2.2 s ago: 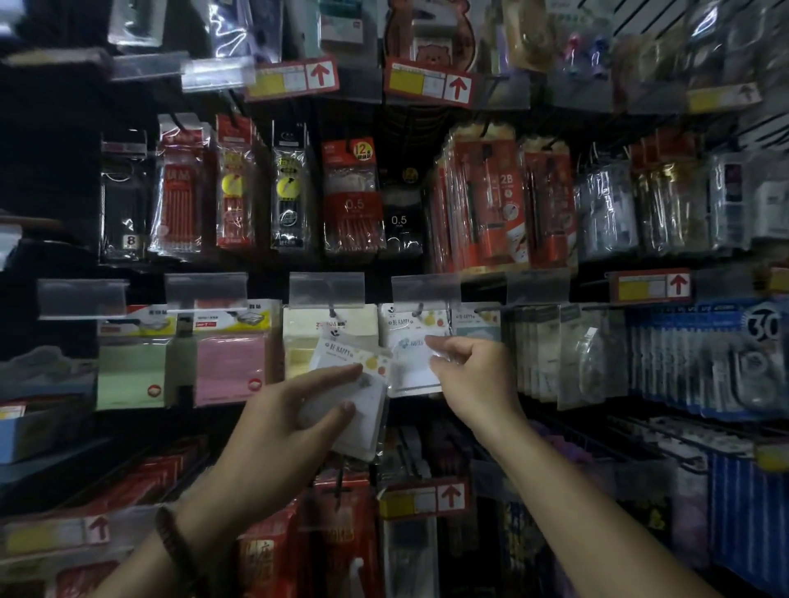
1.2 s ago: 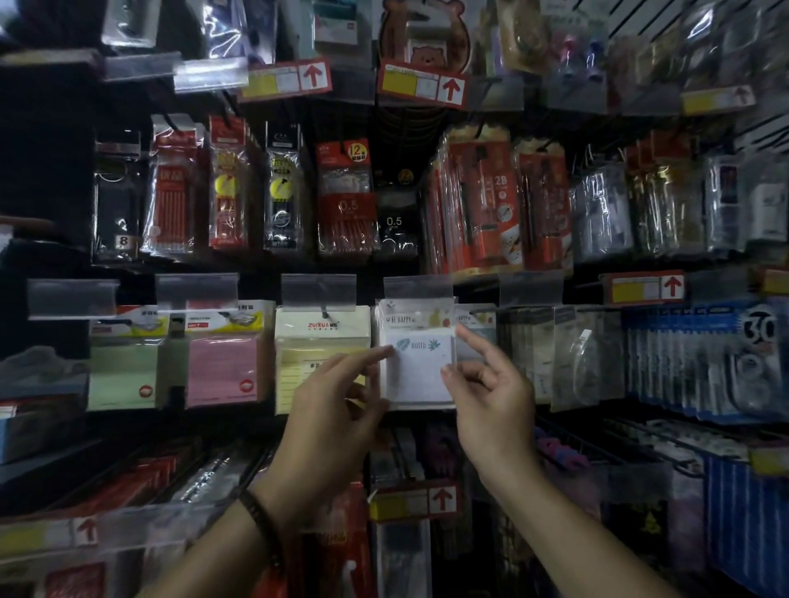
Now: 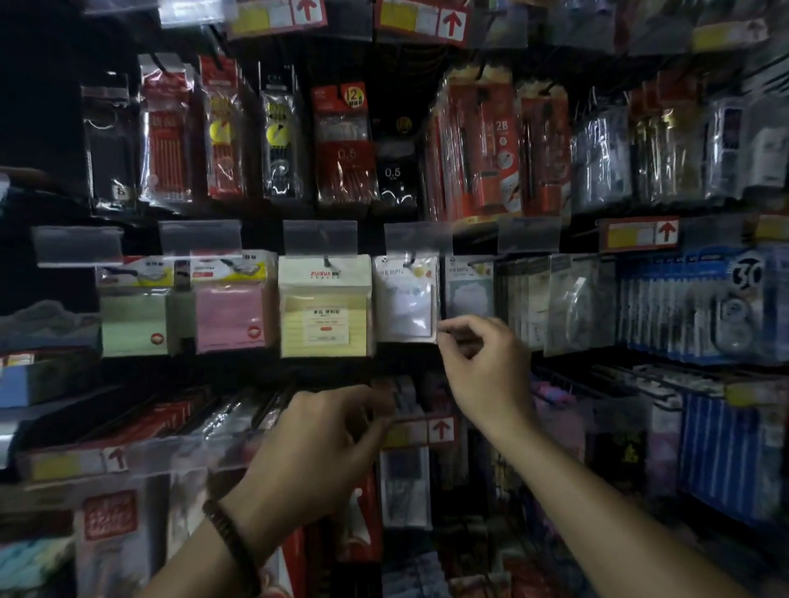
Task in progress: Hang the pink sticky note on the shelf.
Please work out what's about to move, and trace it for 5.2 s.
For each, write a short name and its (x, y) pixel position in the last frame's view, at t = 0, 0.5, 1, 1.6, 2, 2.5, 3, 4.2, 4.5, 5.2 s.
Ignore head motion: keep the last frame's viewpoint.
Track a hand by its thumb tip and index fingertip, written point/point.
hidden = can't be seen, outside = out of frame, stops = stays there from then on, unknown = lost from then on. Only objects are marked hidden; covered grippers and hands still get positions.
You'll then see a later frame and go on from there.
pink sticky note pack: hidden hidden hidden hidden hidden outside outside (426, 354) (416, 299) (410, 300)
white sticky note pack with teal leaves: hidden hidden hidden hidden outside outside outside (336, 384) (334, 340) (343, 334)
left hand: (390, 413)/(393, 407) outside outside outside outside outside outside (348, 404)/(316, 308) (345, 357)/(340, 290) (335, 350)/(349, 308)
right hand: (444, 332)/(441, 329) outside outside outside outside outside outside (449, 376)/(452, 331) (439, 322)/(444, 280) (433, 310)/(438, 277)

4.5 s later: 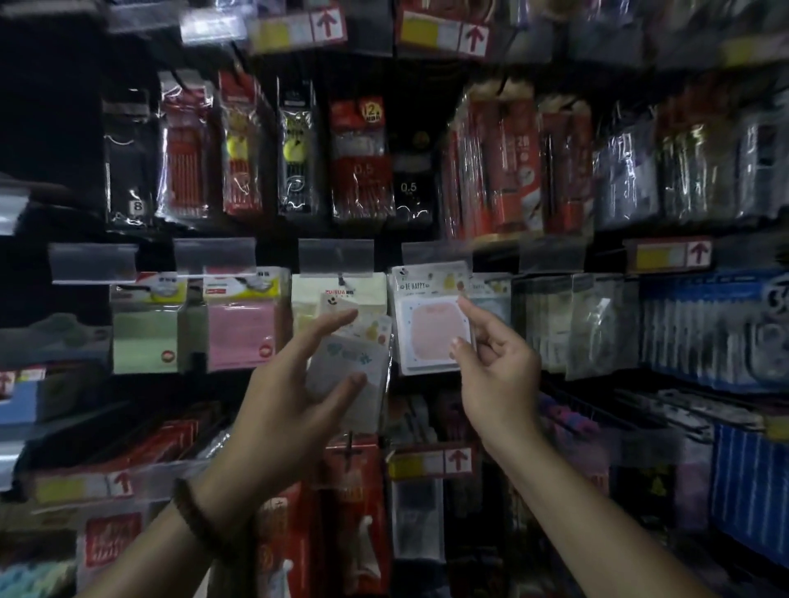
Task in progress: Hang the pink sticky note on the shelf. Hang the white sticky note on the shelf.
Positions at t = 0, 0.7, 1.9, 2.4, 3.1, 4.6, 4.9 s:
white sticky note pack with teal leaves: (349, 364) (358, 357) (433, 310) (432, 316) (423, 319) hidden hidden
left hand: (359, 381)/(356, 311) (350, 373)/(365, 329) (419, 358)/(411, 287) (431, 351)/(416, 291) (413, 503)/(422, 490) outside outside
right hand: (457, 343)/(463, 299) (450, 329)/(455, 295) (466, 324)/(462, 291) (468, 322)/(461, 291) (482, 377)/(478, 367) outside outside

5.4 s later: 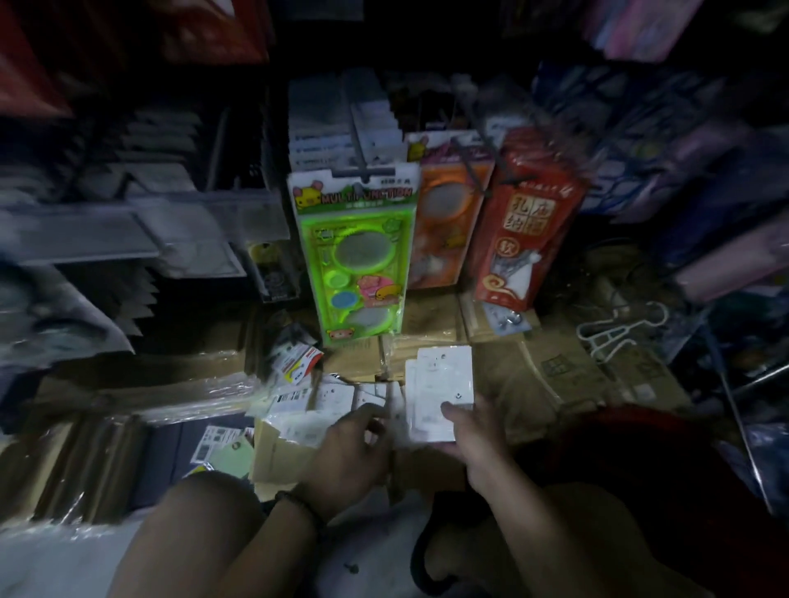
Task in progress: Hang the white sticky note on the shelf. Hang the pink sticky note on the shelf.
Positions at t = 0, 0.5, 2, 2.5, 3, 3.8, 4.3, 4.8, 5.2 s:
white sticky note pack with teal print: (412, 399) (411, 436) hidden hidden hidden hidden hidden hidden hidden
left hand: (392, 427)/(396, 418) (412, 473)/(421, 441) unknown
right hand: (441, 405)/(443, 391) (414, 499)/(423, 449) unknown

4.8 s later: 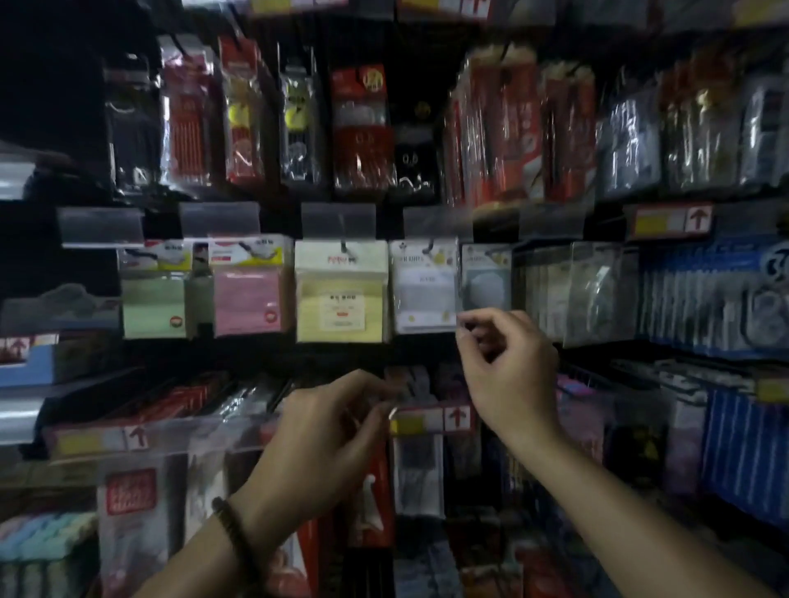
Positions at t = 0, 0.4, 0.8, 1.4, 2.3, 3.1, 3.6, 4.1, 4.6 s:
pink sticky note pack with strawberry print: hidden hidden hidden hidden hidden outside (474, 457) (442, 294) (434, 287)
white sticky note pack with pear print: hidden hidden hidden outside outside outside (393, 465) (340, 310) (372, 302)
left hand: (391, 403)/(399, 395) outside outside outside outside outside (397, 500)/(401, 450) (332, 346)/(264, 246) (367, 337)/(356, 263)
right hand: (465, 326)/(464, 319) outside outside outside outside outside (487, 485)/(489, 443) (465, 315)/(458, 282) (455, 298)/(448, 268)

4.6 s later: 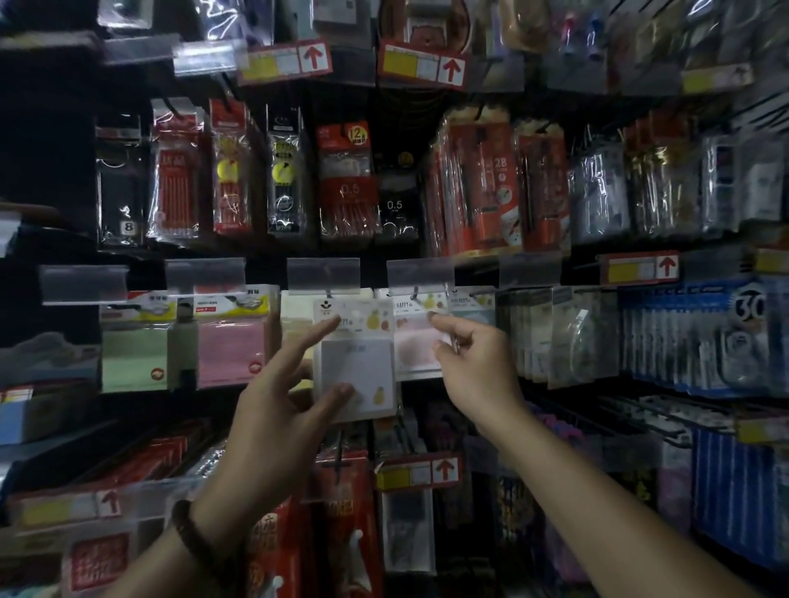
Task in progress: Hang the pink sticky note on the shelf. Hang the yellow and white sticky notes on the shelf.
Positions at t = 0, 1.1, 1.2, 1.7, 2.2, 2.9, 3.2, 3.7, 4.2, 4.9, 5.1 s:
white sticky note pack with pear print: (355, 359) (414, 329) (414, 329) (414, 334) (415, 322) stops
left hand: (351, 391)/(340, 319) (406, 370)/(393, 301) (407, 368)/(393, 297) (415, 385)/(407, 324) (382, 490)/(392, 471) outside outside outside outside outside outside
right hand: (439, 343)/(432, 312) (444, 344)/(452, 302) (444, 345)/(451, 305) (440, 339)/(448, 306) (452, 392)/(450, 383) outside outside outside outside outside outside

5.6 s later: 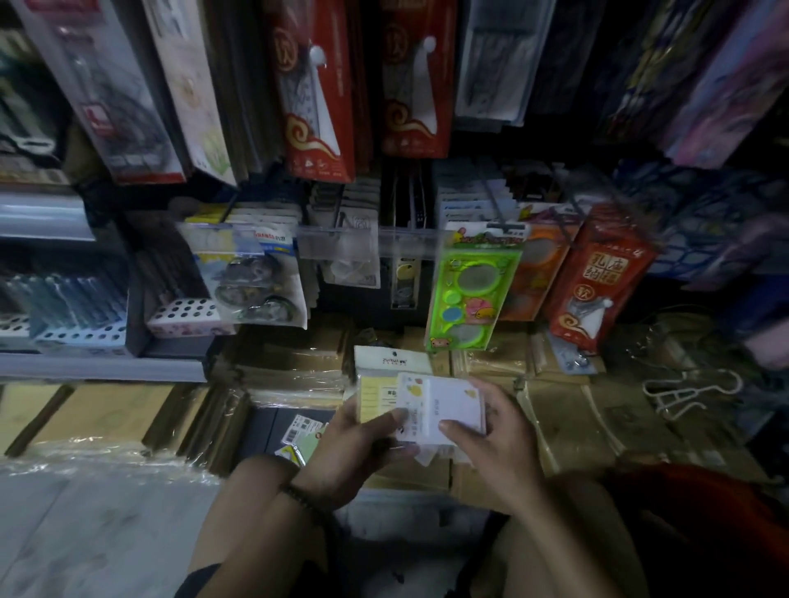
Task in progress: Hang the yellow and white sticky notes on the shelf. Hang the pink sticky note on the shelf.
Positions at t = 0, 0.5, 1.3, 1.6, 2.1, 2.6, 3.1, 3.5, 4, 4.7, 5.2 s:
white sticky note pack with fruit print: (440, 411) (479, 333) hidden hidden hidden outside hidden hidden hidden hidden hidden
yellow sticky note pack: (386, 388) (381, 254) hidden hidden hidden hidden hidden hidden hidden hidden hidden
left hand: (403, 419)/(403, 400) (402, 312)/(398, 277) unknown
right hand: (441, 428)/(465, 382) (518, 346)/(525, 300) unknown

